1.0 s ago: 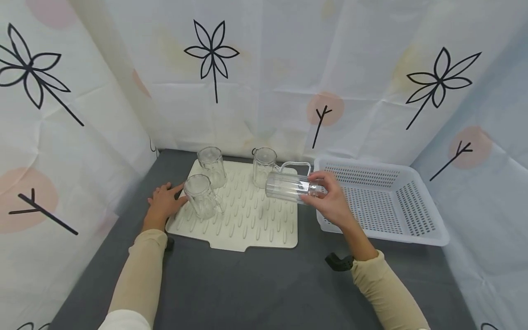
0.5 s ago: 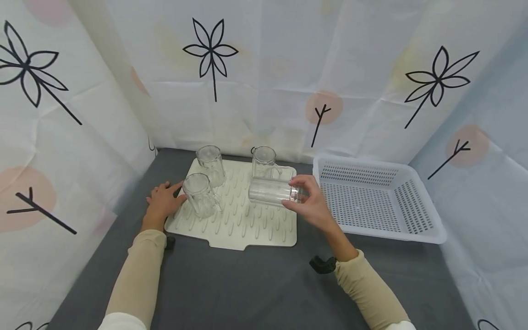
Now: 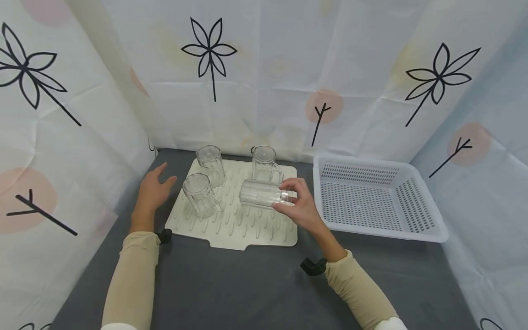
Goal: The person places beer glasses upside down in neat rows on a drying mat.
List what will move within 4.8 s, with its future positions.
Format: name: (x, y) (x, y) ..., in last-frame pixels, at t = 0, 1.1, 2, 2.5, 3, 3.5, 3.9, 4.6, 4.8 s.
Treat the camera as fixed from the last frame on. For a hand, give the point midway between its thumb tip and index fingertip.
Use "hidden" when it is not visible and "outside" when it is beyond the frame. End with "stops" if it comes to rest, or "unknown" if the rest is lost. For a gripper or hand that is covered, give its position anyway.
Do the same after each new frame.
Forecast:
clear glass beer mug: (266, 195) (261, 196) (263, 197) (262, 198) (258, 199) (258, 201) (258, 197) (257, 187) (258, 185)
left hand: (167, 169) (243, 181) (252, 185) (256, 190) (258, 195) (260, 200) (260, 195) (208, 153) (192, 151)

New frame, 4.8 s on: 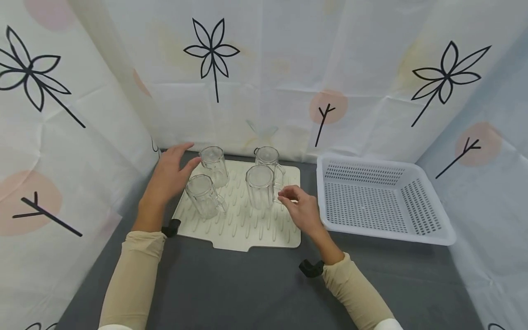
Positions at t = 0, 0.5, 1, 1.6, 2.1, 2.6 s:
clear glass beer mug: (261, 187) (262, 191) (262, 197) stops
left hand: (194, 152) (181, 170) (185, 185) (187, 187) unknown
right hand: (279, 196) (278, 201) (277, 206) (279, 206) (278, 205) (285, 191)

